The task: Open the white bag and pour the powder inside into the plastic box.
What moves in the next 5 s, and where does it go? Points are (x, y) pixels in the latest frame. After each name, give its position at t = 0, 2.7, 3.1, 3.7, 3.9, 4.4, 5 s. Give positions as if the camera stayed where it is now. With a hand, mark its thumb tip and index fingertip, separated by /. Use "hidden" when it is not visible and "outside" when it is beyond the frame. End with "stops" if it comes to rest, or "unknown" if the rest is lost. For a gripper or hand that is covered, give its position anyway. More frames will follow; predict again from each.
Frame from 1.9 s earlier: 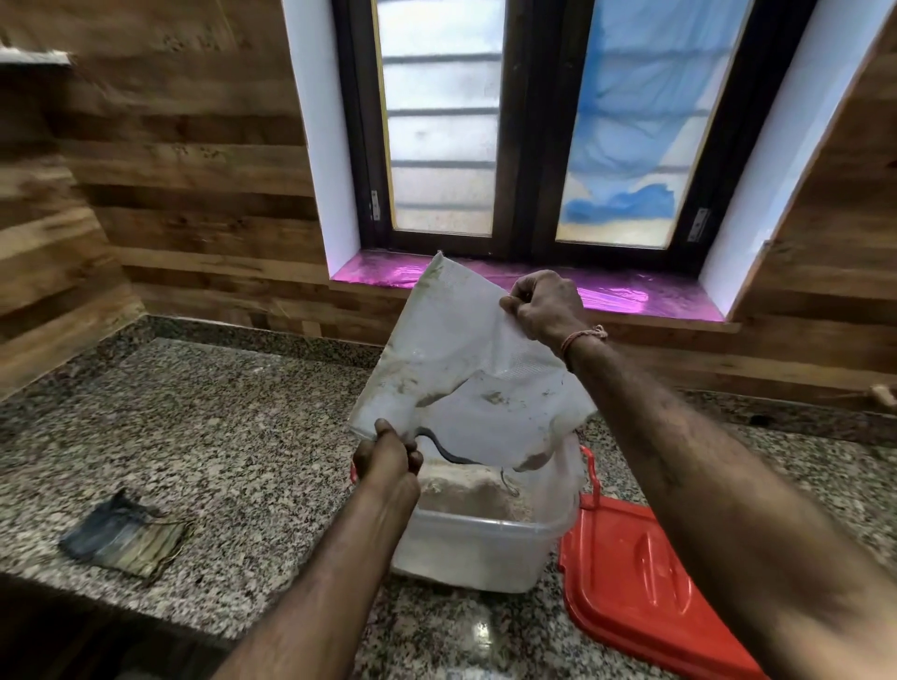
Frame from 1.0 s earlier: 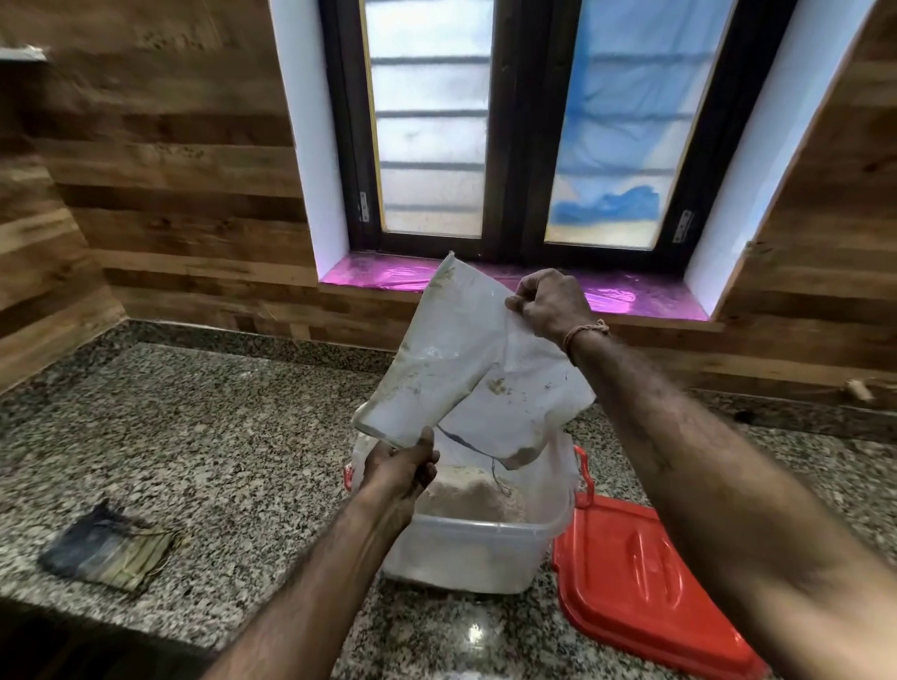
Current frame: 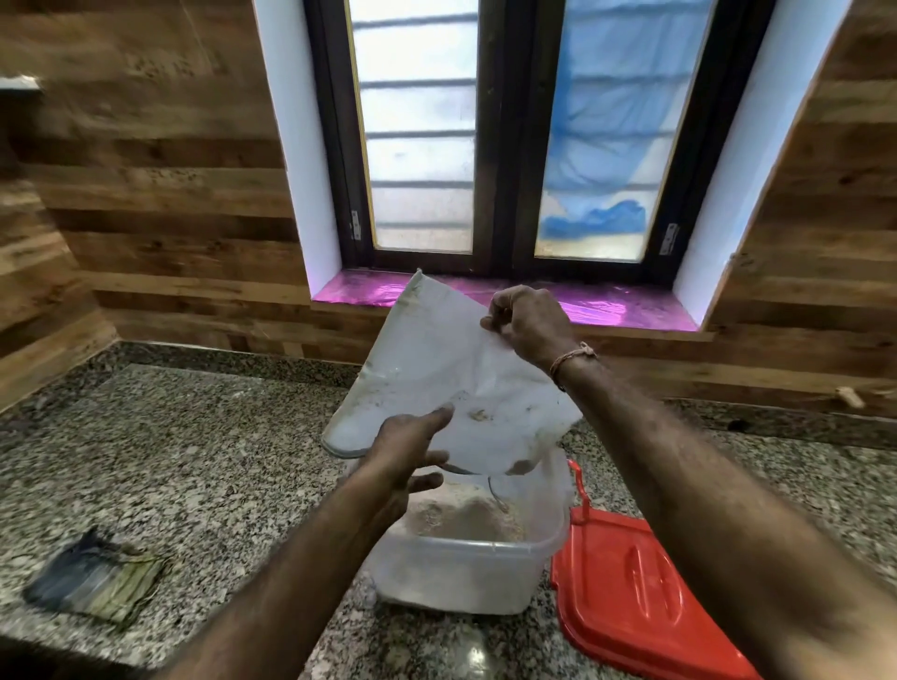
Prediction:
white plastic bag: (451, 381) (381, 384) (387, 388) (398, 390) (391, 386) (376, 372) (364, 392)
left hand: (450, 406)/(441, 417) (321, 339)/(318, 333) (324, 333)/(320, 330) (333, 334)/(311, 336) (361, 313)/(308, 279) (403, 288)/(401, 292) (380, 301)/(380, 303)
right hand: (487, 325)/(492, 329) (502, 393)/(505, 378) (505, 391)/(508, 377) (512, 386)/(514, 382) (512, 379)/(512, 373) (513, 336)/(510, 340) (525, 369)/(515, 379)

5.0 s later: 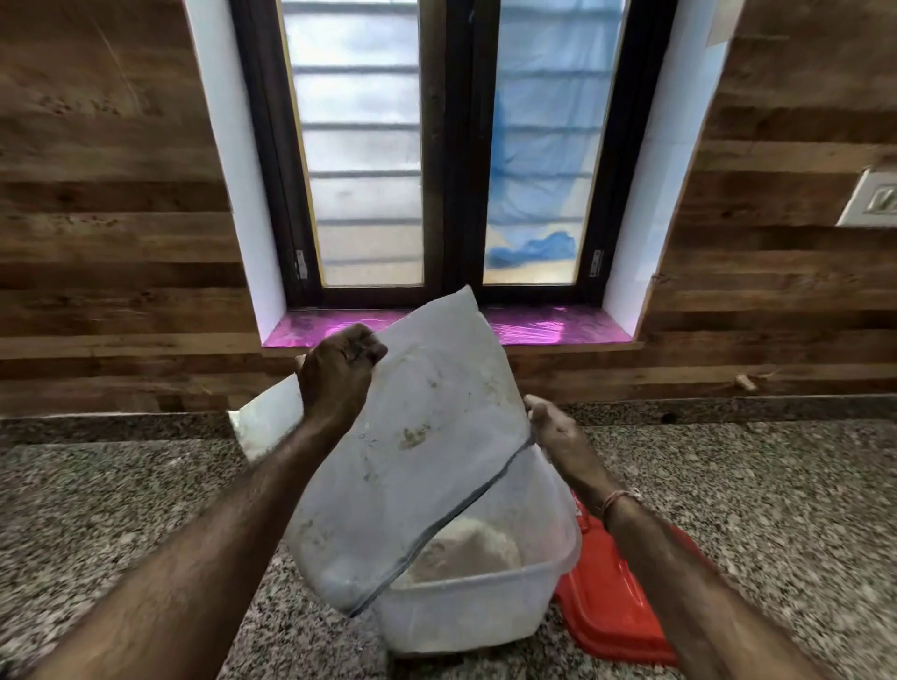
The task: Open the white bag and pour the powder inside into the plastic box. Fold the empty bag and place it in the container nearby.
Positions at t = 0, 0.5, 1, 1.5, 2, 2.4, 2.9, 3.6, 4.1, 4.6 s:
white plastic bag: (398, 442) (401, 423) (401, 448) (399, 454) (276, 494) (225, 564) (257, 602) (245, 595) stops
red plastic lid: (624, 596) (624, 596) (624, 596) (624, 596) (624, 596) (624, 596) (624, 596) (624, 596) (624, 596) (728, 570)
left hand: (381, 346)/(383, 348) (353, 328)/(356, 334) (331, 380)/(319, 394) (301, 387)/(293, 405) (167, 467)/(160, 451) (163, 567)/(151, 548) (194, 607)/(184, 571) (261, 463)/(239, 444) (568, 489)/(517, 451) (594, 502)/(554, 485)
right hand: (532, 396)/(511, 406) (465, 439)/(447, 431) (478, 425)/(483, 431) (471, 391)/(481, 399) (348, 419)/(350, 414) (285, 505)/(285, 489) (309, 585)/(324, 556) (288, 471)/(296, 441) (604, 499)/(615, 482) (657, 586)/(722, 575)

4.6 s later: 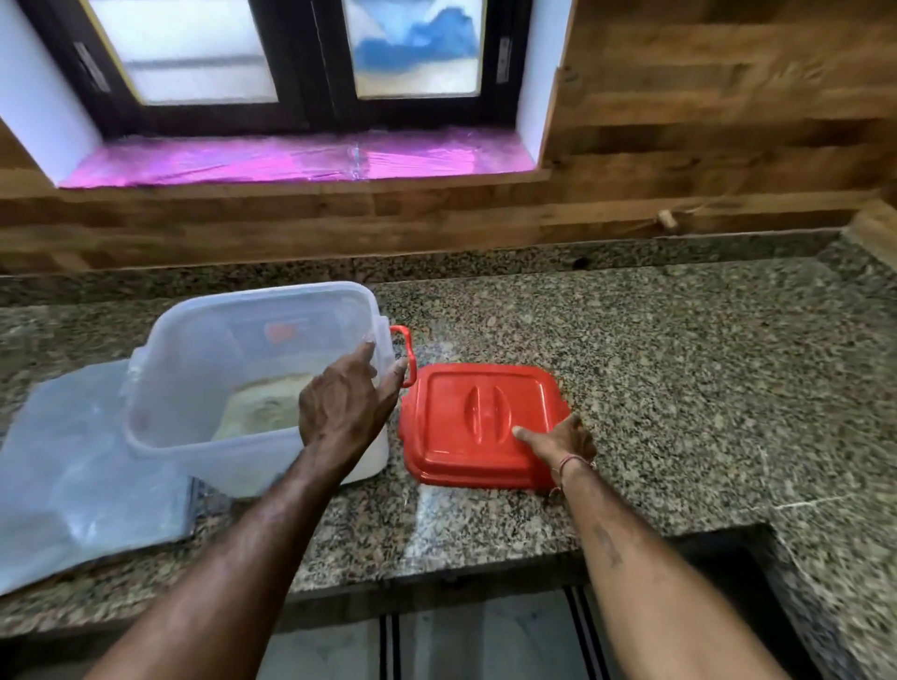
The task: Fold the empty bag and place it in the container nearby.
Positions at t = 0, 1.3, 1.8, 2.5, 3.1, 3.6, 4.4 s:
red plastic lid: (485, 423) (262, 328) (278, 355) (275, 358) (327, 273) (362, 235) (393, 223)
translucent plastic box with red latches: (264, 393) (264, 393) (264, 393) (271, 458) (335, 354) (368, 310) (399, 293)
left hand: (405, 356)/(374, 340) (130, 301)/(138, 318) (162, 335)/(140, 338) (153, 347)/(142, 353) (250, 263)/(234, 265) (299, 212)/(271, 207) (59, 399)/(17, 410)
right hand: (506, 429)/(578, 415) (319, 298)/(358, 310) (325, 326)/(378, 326) (345, 318)/(376, 310) (381, 246)/(397, 275) (408, 206)/(429, 236) (150, 372)/(192, 361)

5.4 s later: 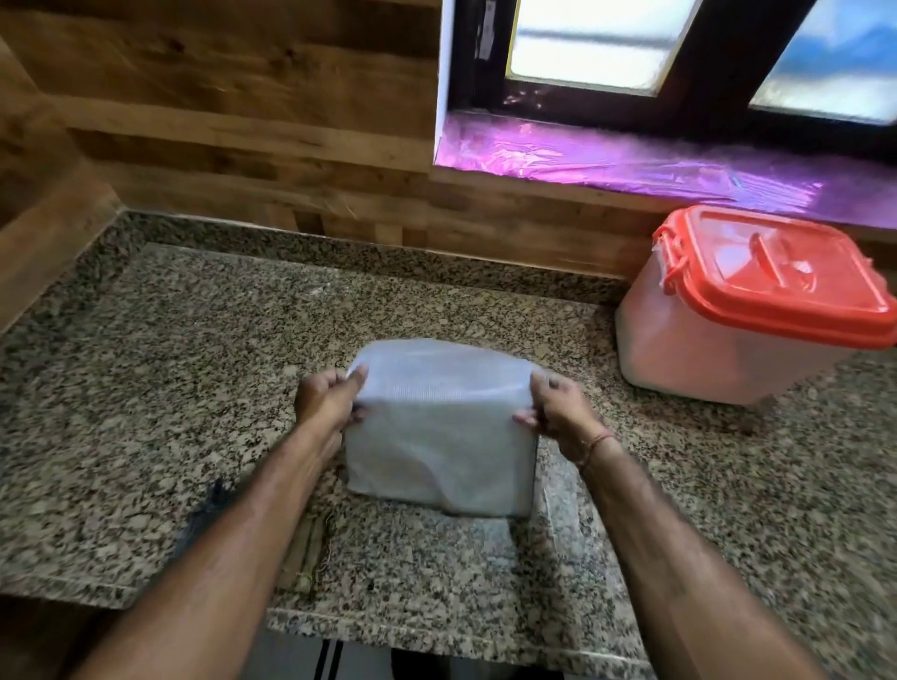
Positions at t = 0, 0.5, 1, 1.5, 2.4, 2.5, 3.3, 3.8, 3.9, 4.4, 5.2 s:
white plastic bag: (442, 423) (449, 440) (429, 448) (447, 458) (448, 449) (452, 466) outside outside outside outside outside
left hand: (365, 367)/(358, 388) (374, 470)/(365, 488) (408, 529)/(400, 529) (411, 419)/(419, 448) (407, 470)/(392, 462) (412, 489)/(398, 478) outside outside outside outside outside
right hand: (531, 376)/(528, 389) (527, 449)/(534, 463) (475, 455)/(468, 474) (499, 450)/(488, 440) (497, 465)/(510, 460) (499, 486)/(512, 469) (218, 638)/(231, 627) outside outside outside outside

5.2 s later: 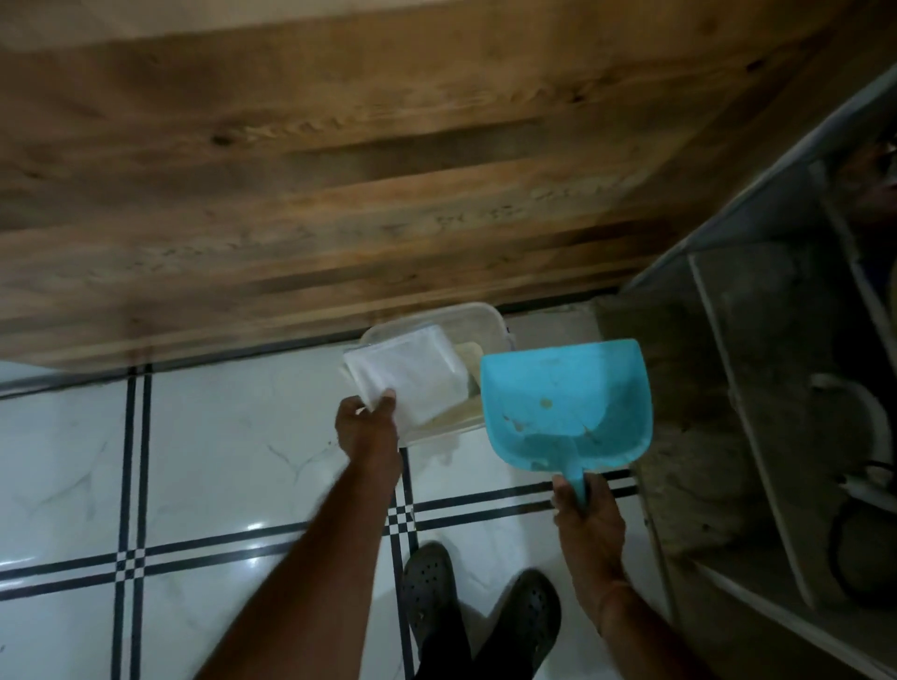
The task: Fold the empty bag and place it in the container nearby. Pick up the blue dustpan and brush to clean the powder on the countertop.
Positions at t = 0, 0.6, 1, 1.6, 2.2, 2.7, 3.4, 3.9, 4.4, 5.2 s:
white plastic bag: (408, 374) (446, 365) hidden hidden hidden hidden hidden hidden hidden hidden
blue dustpan: (566, 407) (571, 426) (787, 487) outside outside outside outside outside outside outside
left hand: (396, 391)/(377, 404) (447, 388)/(421, 372) (879, 478)/(764, 332) unknown
right hand: (553, 482)/(559, 486) (573, 503)/(578, 513) outside unknown

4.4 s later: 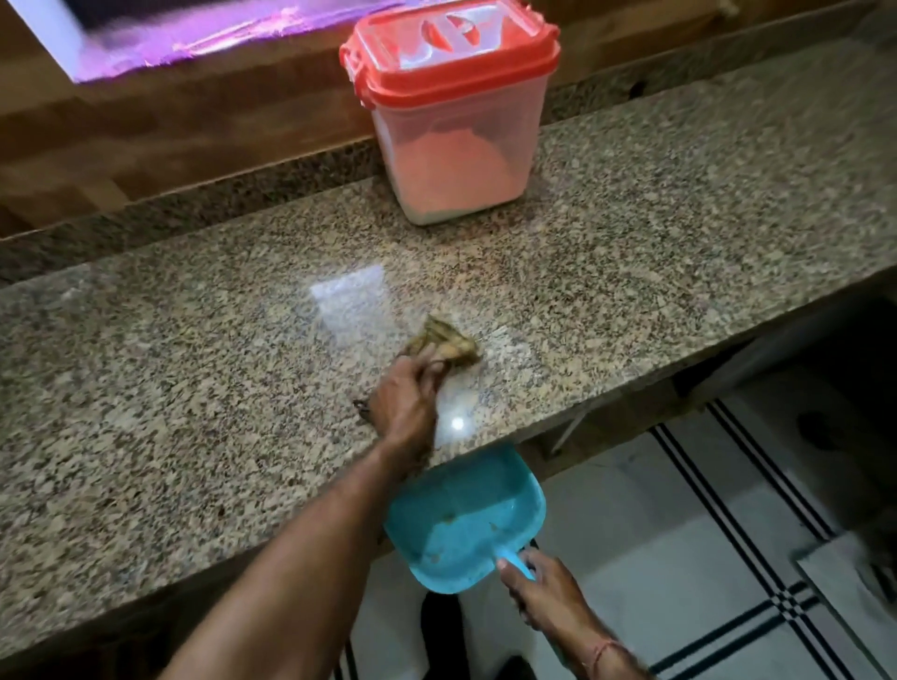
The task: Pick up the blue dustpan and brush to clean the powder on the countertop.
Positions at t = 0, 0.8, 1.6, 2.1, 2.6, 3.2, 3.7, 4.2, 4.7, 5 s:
blue dustpan: (465, 519) (496, 471) (519, 481) (538, 490) (547, 492) (536, 496) (515, 509) (507, 526) (496, 546) (492, 542)
grey and olive cleaning rag: (435, 353) (400, 290) (451, 261) (457, 249) (594, 273) (551, 370) (514, 328) (451, 358) (456, 372) (498, 396)
left hand: (437, 357)/(434, 353) (423, 293)/(414, 298) (470, 263)/(462, 271) (487, 254)/(478, 262) (601, 278)/(600, 285) (556, 363)/(544, 380) (522, 343)/(516, 361) (464, 374)/(467, 388) (471, 388)/(463, 398) (503, 410)/(500, 404)
right hand: (499, 556)/(501, 572) (519, 493)/(517, 500) (574, 518)/(577, 534) (595, 547)/(599, 564) (602, 549)/(597, 563) (580, 555)/(576, 570) (561, 576)/(567, 588) (561, 593)/(566, 605) (555, 619)/(562, 630) (548, 610)/(549, 613)

